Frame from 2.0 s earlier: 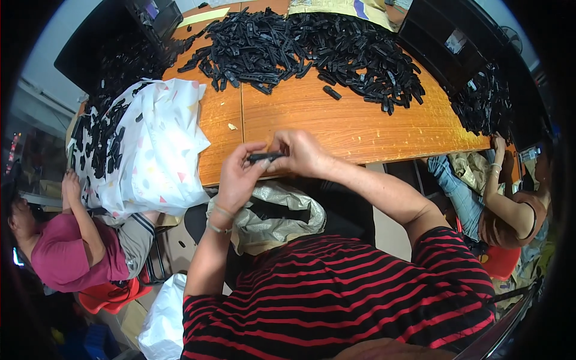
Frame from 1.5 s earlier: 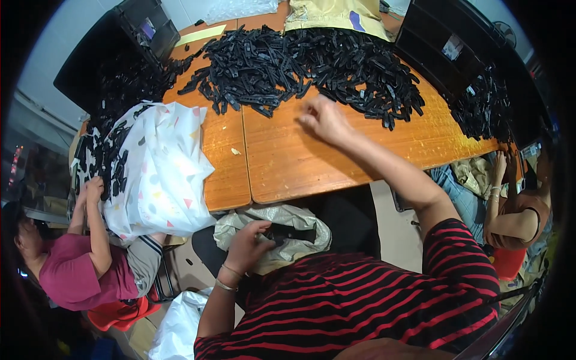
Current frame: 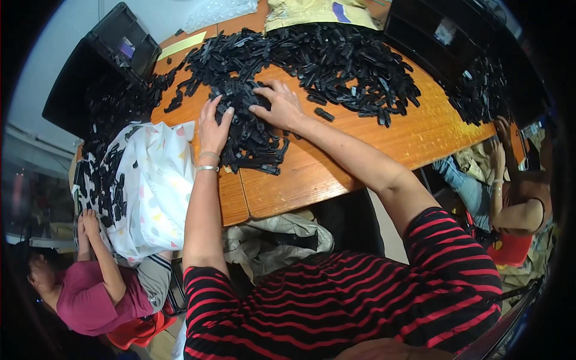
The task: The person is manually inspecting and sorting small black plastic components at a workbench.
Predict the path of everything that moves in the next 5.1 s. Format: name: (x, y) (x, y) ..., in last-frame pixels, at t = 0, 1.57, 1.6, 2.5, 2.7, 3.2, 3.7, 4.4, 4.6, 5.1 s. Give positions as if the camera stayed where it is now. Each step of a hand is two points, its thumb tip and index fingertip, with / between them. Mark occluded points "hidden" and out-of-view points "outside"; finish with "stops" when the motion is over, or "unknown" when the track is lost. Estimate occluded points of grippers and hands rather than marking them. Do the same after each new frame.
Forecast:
bunch of short black plastic parts: (358, 76) (375, 86) (376, 86) (350, 116) (342, 123) (339, 143) stops
long black plastic part: hidden hidden hidden hidden hidden (267, 174) (265, 174) (272, 197) stops
short black plastic part: hidden hidden hidden hidden hidden (321, 147) (318, 145) (288, 188) (288, 188) (286, 194)
left hand: (230, 109)/(218, 96) (271, 170)/(258, 144) (270, 170)/(257, 144) (265, 165)/(254, 140) (264, 165)/(255, 144) (260, 179)/(258, 167) (262, 179)/(258, 172) (285, 198)/(277, 185) (282, 201)/(276, 186) (281, 204)/(274, 185)
right hand: (253, 108)/(258, 89) (318, 118)/(316, 98) (320, 121)/(317, 100) (341, 88)/(348, 70) (332, 97)/(335, 77) (321, 154)/(325, 144) (325, 157)/(328, 148) (293, 192)/(292, 180) (294, 195)/(292, 182) (293, 198)/(286, 188)

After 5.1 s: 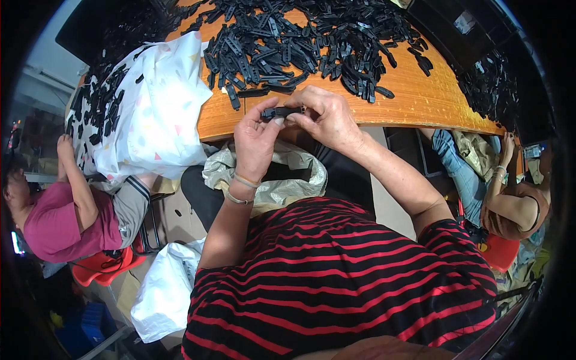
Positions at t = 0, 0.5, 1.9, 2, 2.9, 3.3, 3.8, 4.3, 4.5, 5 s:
long black plastic part: (253, 93) (253, 93) (262, 100) (264, 101) (263, 104) (261, 106) (263, 111) (262, 121) (265, 133) (253, 163)
short black plastic part: hidden hidden (322, 82) (320, 84) (277, 103) (277, 103) (278, 108) (275, 122) (279, 138) hidden
left hand: (283, 118)/(279, 100) (284, 122)/(275, 100) (255, 101)/(253, 101) (257, 101)/(252, 103) (275, 112)/(270, 94) (269, 110)/(264, 98) (278, 117)/(265, 95) (275, 126)/(269, 115) (272, 137)/(271, 128) (264, 164)/(264, 159)
right hand: (295, 117)/(291, 104) (287, 126)/(291, 105) (325, 86)/(327, 79) (321, 88)/(324, 81) (283, 112)/(283, 99) (282, 109)/(282, 97) (279, 116)/(280, 99) (272, 132)/(278, 116) (272, 152)/(284, 132) (372, 99)/(377, 92)

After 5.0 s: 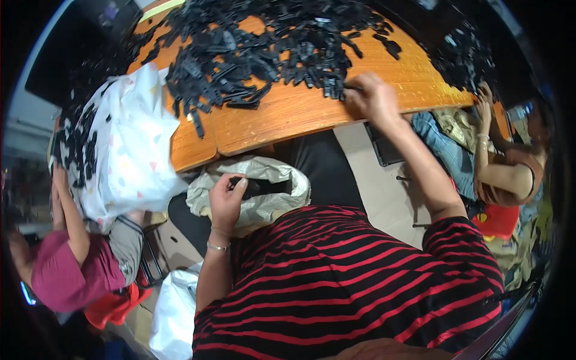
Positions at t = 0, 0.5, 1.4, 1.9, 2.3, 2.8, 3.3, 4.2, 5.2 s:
long black plastic part: (197, 124) (196, 119) (211, 144) (220, 149) (232, 152) (255, 153) hidden hidden hidden
short black plastic part: (353, 87) (358, 80) (223, 136) (238, 139) (252, 148) (274, 153) hidden hidden hidden
long black plastic part: hidden hidden hidden hidden (247, 103) (247, 103) (247, 103) (245, 109) (241, 116)
short black plastic part: hidden hidden hidden hidden hidden hidden (345, 86) (262, 108) (259, 114)
left hand: (246, 180)/(245, 175) (205, 121)/(195, 121) (228, 138)/(221, 120) (236, 145)/(229, 126) (242, 148)/(237, 136) (260, 151)/(258, 140) (246, 130)/(244, 126) (253, 115)/(246, 101) (259, 122)/(241, 97)
right hand: (346, 96)/(350, 88) (362, 84)/(363, 75) (237, 139)/(230, 123) (243, 152)/(245, 127) (247, 160)/(253, 138) (264, 165)/(265, 150) (345, 93)/(349, 81) (266, 113)/(266, 101) (266, 117)/(261, 105)

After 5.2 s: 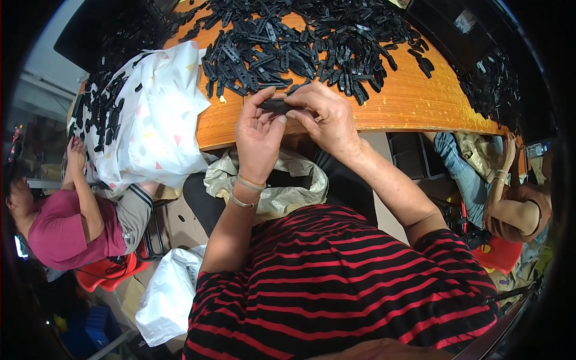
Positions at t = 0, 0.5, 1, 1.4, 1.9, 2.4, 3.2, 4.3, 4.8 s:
long black plastic part: (271, 106) (271, 110) (277, 113) (267, 125) hidden hidden hidden hidden hidden
short black plastic part: (288, 107) (289, 110) (293, 110) (284, 129) hidden hidden hidden hidden hidden
long black plastic part: (296, 88) (296, 88) (296, 88) (296, 88) (299, 86) (294, 99) (289, 101) (280, 100) (279, 108)
short black plastic part: hidden hidden hidden hidden (355, 90) (347, 96) (307, 95) (295, 105) (290, 112)
left hand: (287, 115)/(272, 88) (281, 116)/(268, 89) (287, 118)/(274, 90) (272, 123)/(270, 111) (291, 99)/(288, 92) (282, 104)/(280, 101) (297, 108)/(291, 97) (298, 109)/(285, 90) (292, 113)/(286, 104)
right hand: (294, 111)/(291, 99) (289, 119)/(293, 101) (287, 121)/(293, 101) (278, 142)/(290, 124) (353, 97)/(360, 87) (350, 102)/(354, 92) (309, 102)/(311, 88) (305, 111)/(302, 96) (288, 122)/(295, 108)

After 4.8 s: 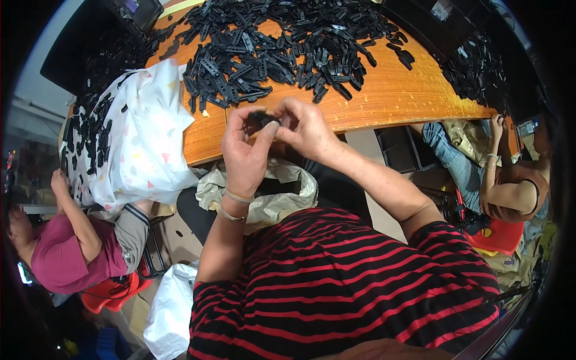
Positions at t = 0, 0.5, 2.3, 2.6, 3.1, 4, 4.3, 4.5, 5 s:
short black plastic part: hidden (319, 94) (292, 115) (281, 114) (282, 119) hidden hidden hidden hidden
long black plastic part: hidden hidden hidden hidden hidden hidden hidden (222, 105) (238, 110)
short black plastic part: hidden hidden hidden hidden hidden hidden (320, 83) (314, 84) (271, 108)
left hand: (272, 121)/(265, 113) (242, 118)/(239, 111) (266, 118)/(262, 106) (270, 119)/(265, 106) (272, 124)/(264, 106) (268, 173)/(268, 171) (222, 123)/(220, 115) (213, 107)/(216, 98) (241, 119)/(232, 112)
right hand: (270, 131)/(276, 116) (329, 95)/(317, 89) (292, 120)/(289, 108) (274, 120)/(268, 105) (277, 127)/(271, 109) (292, 147)/(297, 136) (326, 84)/(323, 76) (322, 87)/(317, 79) (277, 113)/(275, 102)

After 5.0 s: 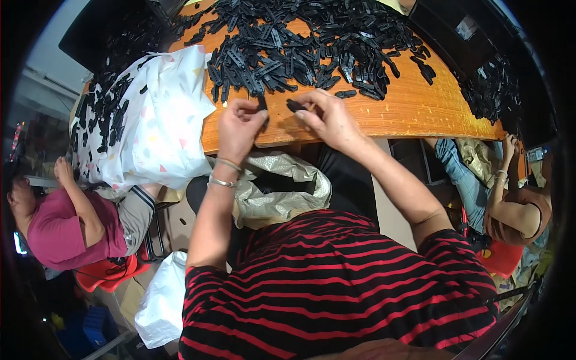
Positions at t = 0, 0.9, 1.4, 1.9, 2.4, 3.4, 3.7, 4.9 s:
long black plastic part: (262, 104) (273, 111) (273, 115) hidden hidden hidden hidden hidden
long black plastic part: hidden hidden hidden hidden (250, 87) (277, 118) (275, 108) (273, 114)
short black plastic part: (346, 94) (346, 94) (346, 94) (346, 94) (342, 95) (290, 100) (297, 101) (288, 116)
left hand: (264, 114)/(255, 106) (280, 116)/(278, 103) (285, 119)/(278, 103) (279, 146)/(278, 143) (244, 90)/(250, 80) (276, 100)/(287, 103) (282, 112)/(281, 97) (286, 119)/(280, 108)
right hand: (301, 112)/(300, 101) (296, 117)/(293, 103) (291, 122)/(287, 103) (289, 156)/(292, 140) (335, 96)/(345, 92) (296, 103)/(291, 89) (295, 108)/(295, 97) (286, 127)/(288, 105)

